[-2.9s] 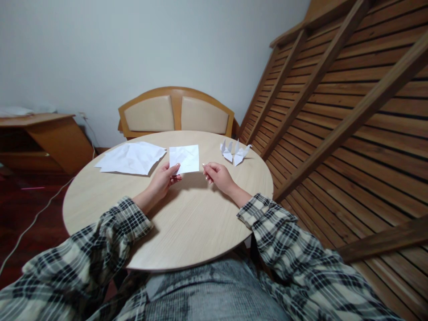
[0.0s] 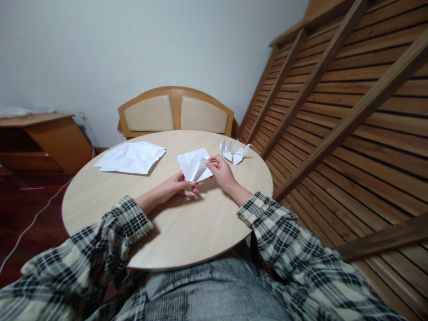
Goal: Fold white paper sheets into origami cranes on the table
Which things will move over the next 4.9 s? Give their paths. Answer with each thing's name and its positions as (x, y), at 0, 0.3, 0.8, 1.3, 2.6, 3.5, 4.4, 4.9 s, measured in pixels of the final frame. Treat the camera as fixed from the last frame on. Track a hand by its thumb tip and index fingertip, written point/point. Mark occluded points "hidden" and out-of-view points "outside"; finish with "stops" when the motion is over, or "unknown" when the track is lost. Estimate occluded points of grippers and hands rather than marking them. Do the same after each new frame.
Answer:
folded white paper square: (195, 166) (192, 165) (192, 165) (192, 166) (196, 164) (198, 157) (200, 161) (200, 164)
left hand: (196, 186)/(199, 176) (195, 178)/(194, 175) (192, 173)/(191, 176) (191, 173)/(191, 177) (194, 175)/(189, 184) (192, 174)/(192, 180) (194, 180)/(195, 178) (185, 171)/(187, 161)
right hand: (205, 162)/(208, 163) (200, 168)/(206, 168) (201, 166)/(206, 168) (203, 166)/(208, 165) (201, 164)/(203, 170) (207, 157)/(208, 166) (203, 160)/(204, 170) (203, 161)/(204, 170)

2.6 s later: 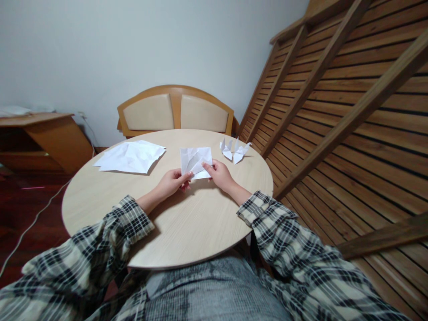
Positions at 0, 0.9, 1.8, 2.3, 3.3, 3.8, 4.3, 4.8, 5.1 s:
folded white paper square: (196, 163) (198, 156) (200, 161) (200, 163) (199, 166) (199, 169) (198, 172) stops
left hand: (194, 174)/(190, 183) (193, 173)/(192, 179) (194, 179)/(195, 178) (185, 170)/(187, 160) (185, 169)/(186, 165) (184, 175)/(189, 171) (192, 180)/(192, 177) (192, 176)/(190, 177) (191, 175)/(187, 171)
right hand: (201, 163)/(203, 169) (207, 156)/(208, 165) (203, 159)/(204, 169) (203, 161)/(204, 169) (203, 164)/(204, 172) (202, 165)/(200, 170) (199, 168)/(198, 172) (196, 172)/(198, 177) (196, 173)/(197, 177)

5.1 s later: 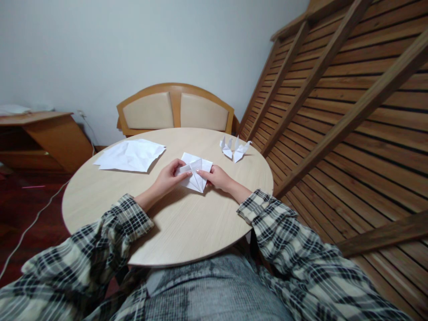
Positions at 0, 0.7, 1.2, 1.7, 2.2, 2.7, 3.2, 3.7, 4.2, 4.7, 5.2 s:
folded white paper square: (196, 172) (194, 174) (196, 177) (196, 178) (195, 177) (194, 174) (195, 169) (193, 167) (188, 162) stops
left hand: (191, 173)/(187, 170) (190, 173)/(188, 170) (194, 177)/(193, 174) (192, 172)/(192, 176) (190, 170)/(189, 174) (189, 168)/(188, 172) (193, 175)/(192, 175) (192, 171)/(187, 175) (188, 166)/(182, 172) (178, 159)/(179, 171) (186, 165)/(182, 171)
right hand: (196, 172)/(197, 176) (195, 177)/(198, 180) (195, 175)/(194, 174) (195, 174)/(196, 176) (193, 180)/(192, 176) (192, 183)/(191, 177) (193, 178)/(195, 176) (193, 183)/(198, 184) (194, 179)/(199, 184) stops

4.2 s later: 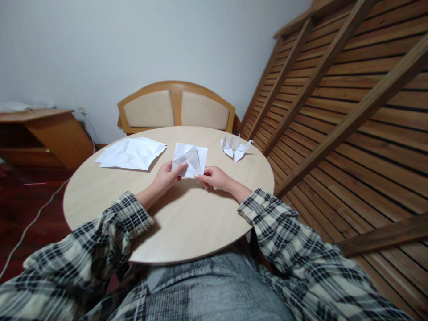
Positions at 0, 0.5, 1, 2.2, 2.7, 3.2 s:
folded white paper square: (189, 160) (188, 160) (189, 160) (193, 170) (187, 165) (189, 164)
left hand: (189, 164)/(183, 171) (179, 157)/(180, 169) (187, 163)/(183, 169) (190, 168)/(189, 173) (181, 158)/(183, 164) (186, 163)/(183, 163)
right hand: (194, 178)/(200, 183) (194, 175)/(200, 181) (194, 175)/(202, 182) (205, 160)/(205, 168) (200, 170)/(198, 165) (204, 166)/(199, 163)

